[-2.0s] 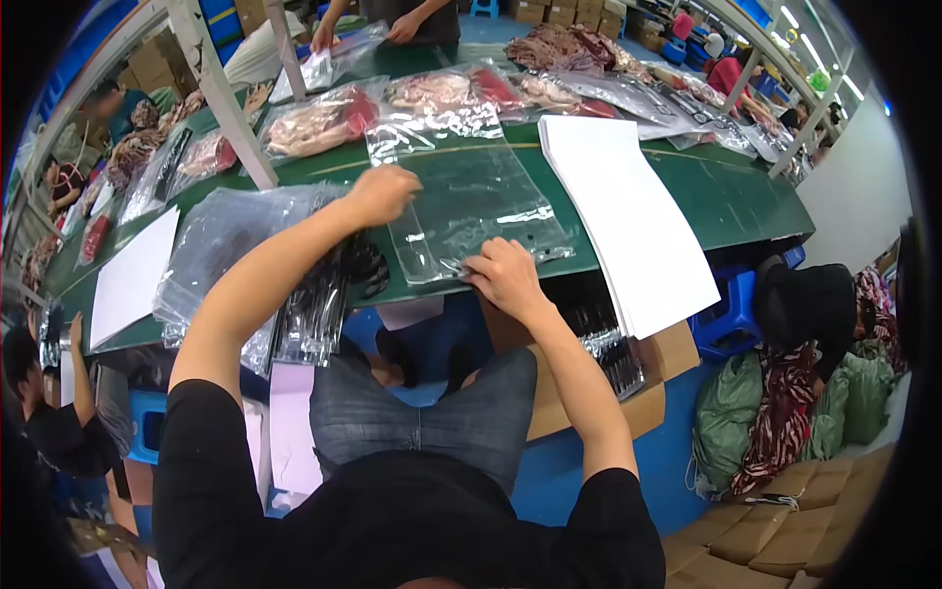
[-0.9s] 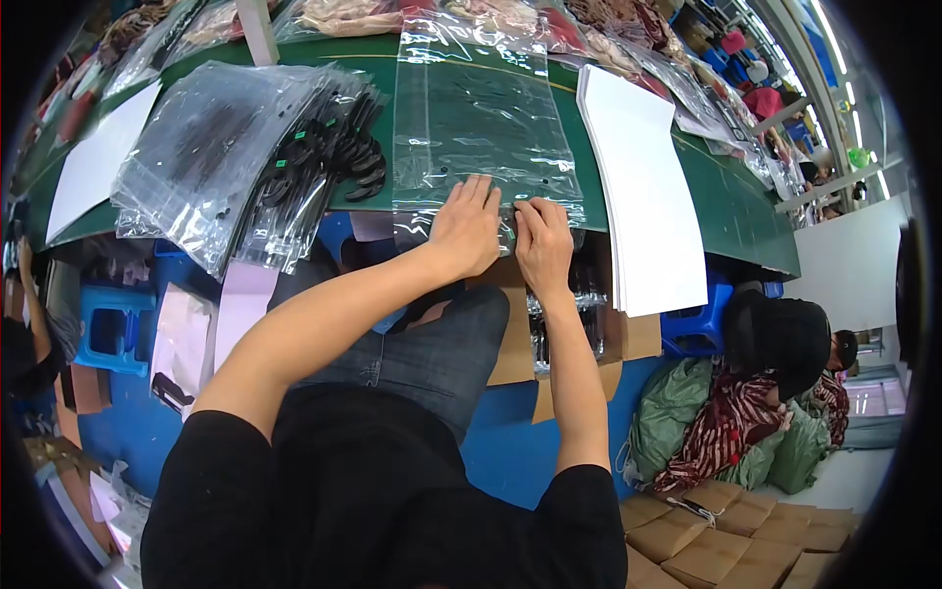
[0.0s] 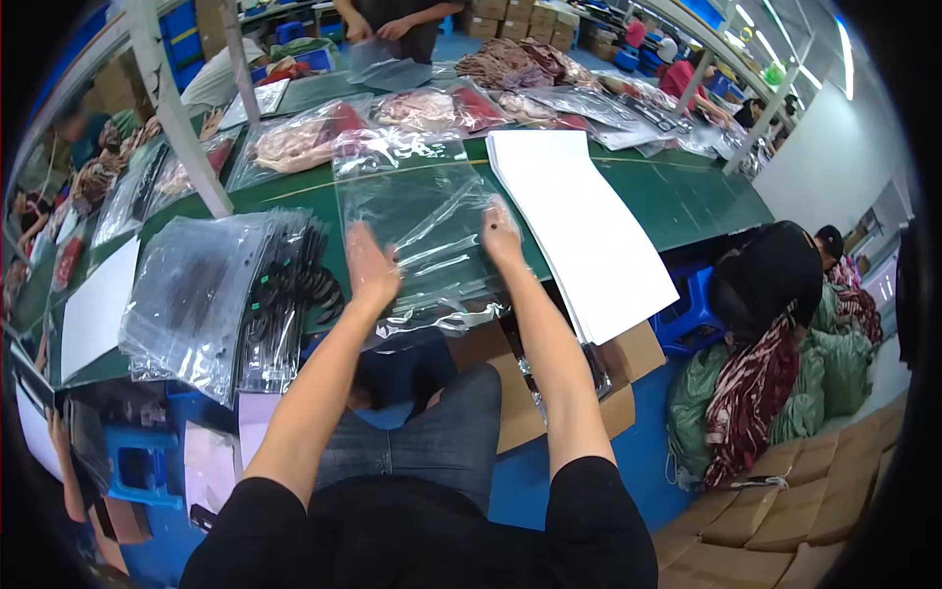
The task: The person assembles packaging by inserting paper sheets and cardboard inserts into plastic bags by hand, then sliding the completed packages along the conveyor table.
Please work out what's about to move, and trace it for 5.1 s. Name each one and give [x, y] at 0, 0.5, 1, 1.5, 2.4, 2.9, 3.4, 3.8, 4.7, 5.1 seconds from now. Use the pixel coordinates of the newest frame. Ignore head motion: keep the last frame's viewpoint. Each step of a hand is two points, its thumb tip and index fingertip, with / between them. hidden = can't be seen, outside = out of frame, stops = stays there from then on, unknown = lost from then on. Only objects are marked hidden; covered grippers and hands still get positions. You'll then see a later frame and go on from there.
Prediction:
clear plastic bag with black hanger: [417, 224] [406, 214] [392, 206] [389, 207] [407, 219] [407, 215] [385, 214] [366, 221] [369, 206] [367, 198]
white insert card with black header: [581, 228] [581, 228] [564, 201] [561, 199] [651, 242] [502, 366] [487, 333] [478, 318] [469, 303] [477, 303]
left hand: [389, 245]/[363, 222] [416, 278]/[402, 245] [414, 276]/[398, 248] [414, 279]/[398, 249] [431, 269]/[412, 247] [442, 230]/[448, 232] [421, 288]/[404, 258] [402, 320]/[386, 282] [432, 393]/[445, 379] [426, 314]/[432, 287]
right hand: [465, 217]/[471, 201] [466, 246]/[465, 255] [521, 128]/[534, 129] [517, 113]/[532, 117] [674, 203]/[664, 195] [448, 354]/[446, 347] [449, 265]/[441, 273] [403, 242]/[403, 245] [393, 244]/[400, 234] [391, 243]/[405, 233]

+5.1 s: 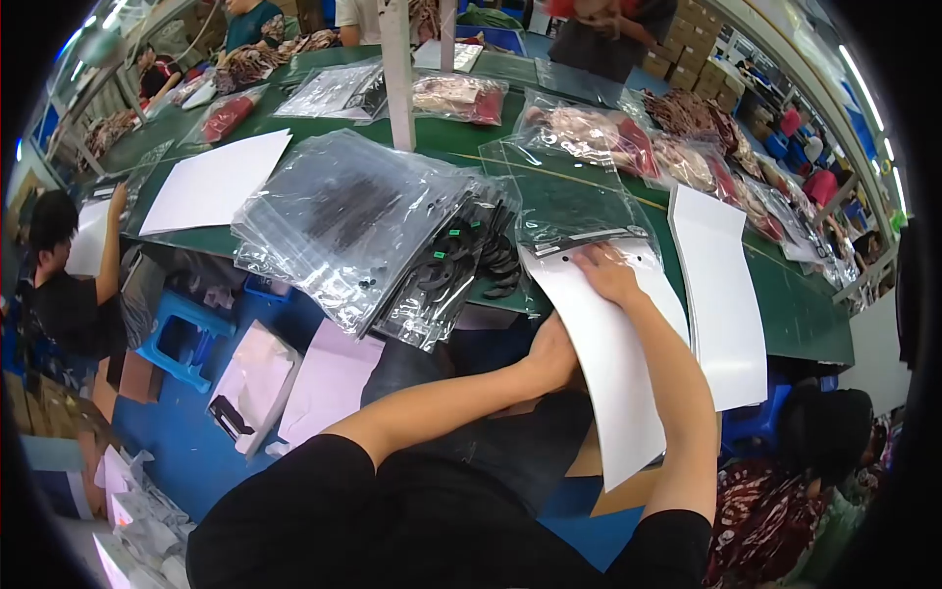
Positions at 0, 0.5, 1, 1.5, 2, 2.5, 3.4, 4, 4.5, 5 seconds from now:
clear plastic bag with black hanger: [574, 206] [588, 240] [592, 242] [593, 241] [600, 251] [609, 263] [615, 271] [611, 264] [602, 252] [598, 252]
white insert card with black header: [615, 346] [595, 386] [593, 344] [601, 352] [603, 375] [600, 378] [600, 380] [592, 371] [597, 330] [591, 294]
left hand: [586, 340]/[603, 318] [570, 367]/[583, 353] [573, 367]/[593, 351] [562, 359]/[577, 348] [549, 372]/[557, 364] [546, 245]/[530, 248] [517, 415]/[518, 409] [555, 356]/[572, 351] [570, 364]/[588, 348] unknown
right hand: [576, 258]/[586, 254] [569, 289]/[575, 288] [568, 234]/[575, 237] [576, 256]/[581, 256] [585, 280]/[589, 271] [585, 284]/[589, 286] [588, 282]/[590, 278] [580, 268]/[585, 258] [575, 230]/[583, 236] [595, 176]/[586, 197]

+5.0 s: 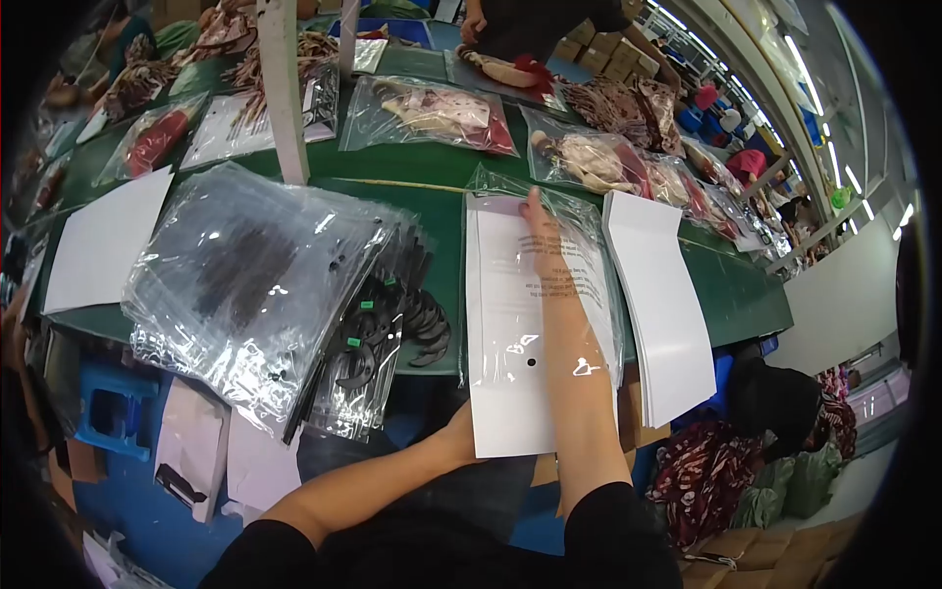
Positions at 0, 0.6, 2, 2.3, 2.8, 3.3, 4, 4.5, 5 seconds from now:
clear plastic bag with black hanger: [537, 277] [540, 291] [551, 328] [558, 302] [583, 96] [562, 130] [578, 137] stops
white insert card with black header: [533, 324] [533, 325] [551, 325] [558, 299] [588, 96] [562, 127] [578, 137] stops
clear plastic bag with black hanger: hidden hidden [254, 285] [254, 285] [254, 285] [254, 285] [259, 280] [269, 278] [141, 273]
right hand: [532, 191]/[519, 212] [539, 216]/[534, 219] [634, 356]/[616, 352] [647, 322]/[648, 297] [630, 128]/[633, 124] [564, 145]/[559, 145] [347, 311]/[344, 291] [332, 329]/[329, 303] [48, 268]/[65, 274]

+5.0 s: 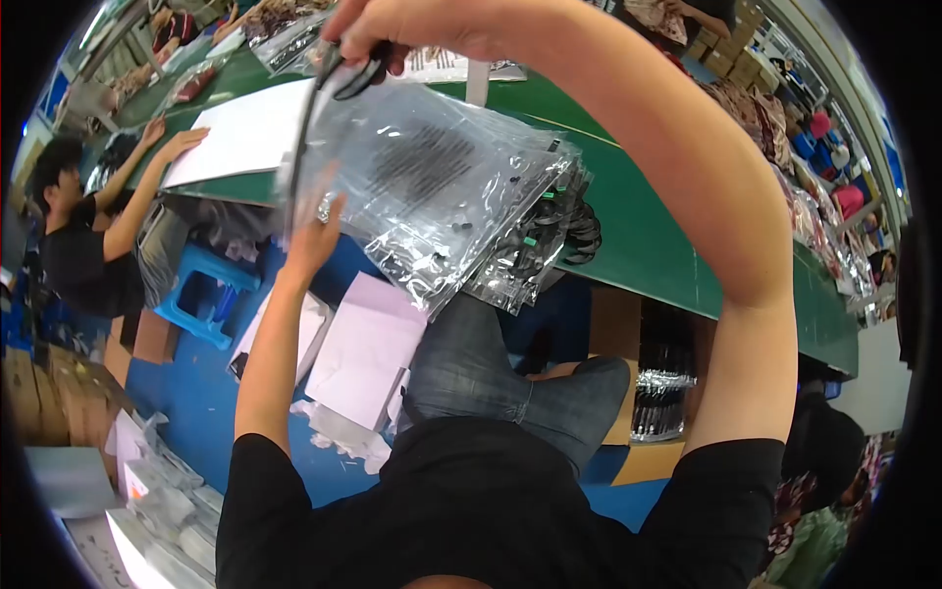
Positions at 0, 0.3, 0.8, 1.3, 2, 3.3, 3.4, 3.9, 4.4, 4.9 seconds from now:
clear plastic bag with black hanger: [312, 147] [456, 123] [680, 190] [653, 209] [652, 217] [640, 226] stops
left hand: [354, 204]/[344, 169] [320, 142]/[331, 112] [605, 62]/[633, 55] [642, 262]/[647, 241] [626, 301]/[643, 282] [647, 222]/[622, 183] [654, 230]/[627, 191] [645, 259]/[632, 222] [645, 259]/[630, 229] [645, 260]/[633, 230]
right hand: [321, 47]/[335, 60] [713, 71]/[684, 36] [717, 325]/[721, 309] [664, 290]/[665, 280] [666, 304]/[664, 297] [684, 245]/[694, 235] [710, 244]/[717, 241] [752, 167]/[748, 167] [727, 161]/[725, 160] [707, 146]/[708, 144]

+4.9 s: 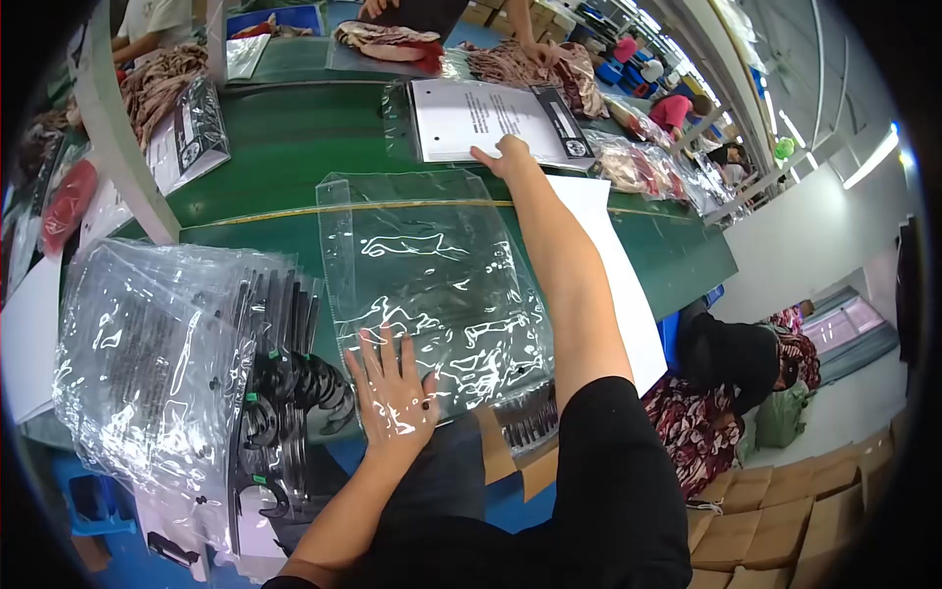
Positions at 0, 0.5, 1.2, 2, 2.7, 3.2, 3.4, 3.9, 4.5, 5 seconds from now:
clear plastic bag with black hanger: [490, 124] [537, 145] stops
white insert card with black header: [496, 124] [539, 143] stops
clear plastic bag with black hanger: [430, 292] [442, 311] [425, 298] [436, 312] [450, 325] [455, 334] [451, 344] [410, 313] [409, 311] [431, 311]
white insert card with black header: [611, 272] [611, 272] [600, 273] [612, 296] [527, 478] [491, 438] [487, 437] [478, 424] [509, 431] [459, 384]
left hand: [433, 378]/[404, 342] [445, 387]/[416, 344] [446, 389]/[418, 349] [447, 389]/[421, 346] [519, 352]/[507, 316] [503, 396]/[491, 352] [472, 433]/[455, 386] [419, 502]/[428, 485] [457, 455]/[473, 433] [444, 449]/[460, 424]
right hand: [498, 141]/[499, 135] [573, 293]/[574, 292] [536, 165]/[543, 175] [654, 262]/[649, 257] [527, 504]/[519, 491] [485, 407]/[480, 404] [487, 389]/[482, 392] [442, 390]/[443, 377] [435, 377]/[432, 350] [409, 307]/[422, 296]

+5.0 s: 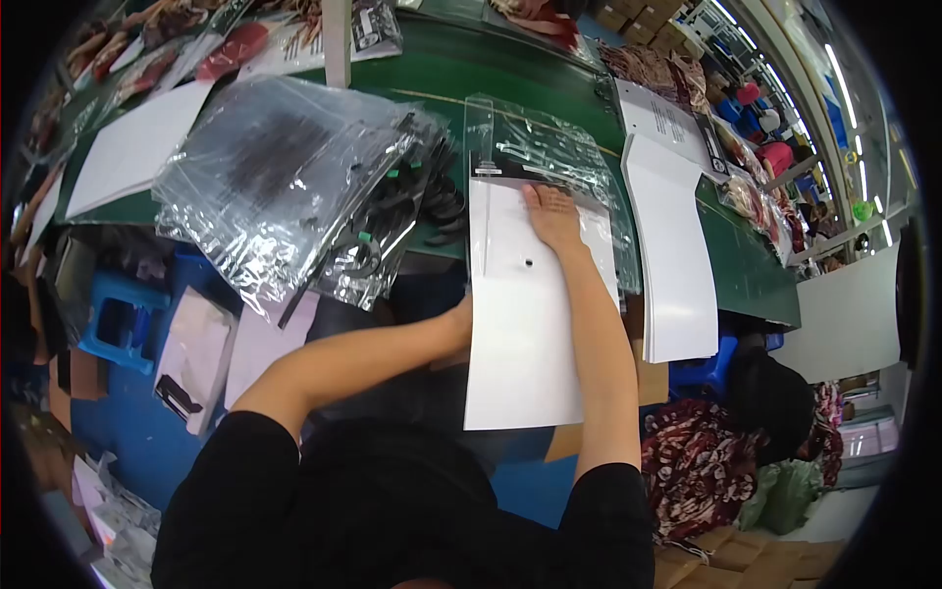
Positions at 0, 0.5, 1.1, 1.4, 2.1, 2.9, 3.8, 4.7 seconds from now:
clear plastic bag with black hanger: [545, 191] [545, 201] [548, 206] [549, 224] [536, 200] [662, 98] [531, 71] [547, 73]
white insert card with black header: [537, 297] [539, 247] [539, 252] [543, 231] [536, 197] [662, 96] [537, 72] [554, 75]
left hand: [521, 309]/[541, 294] [512, 321]/[531, 301] [518, 321]/[536, 302] [502, 330]/[519, 311] [500, 323]/[511, 313] [483, 342]/[494, 328] [413, 340]/[421, 334] [411, 345]/[415, 340]
right hand: [526, 191]/[536, 193] [537, 120]/[536, 139] [551, 153]/[552, 152] [542, 145]/[545, 139] [618, 323]/[607, 288] [727, 137]/[725, 132] [542, 96]/[545, 96] [544, 102]/[544, 101]

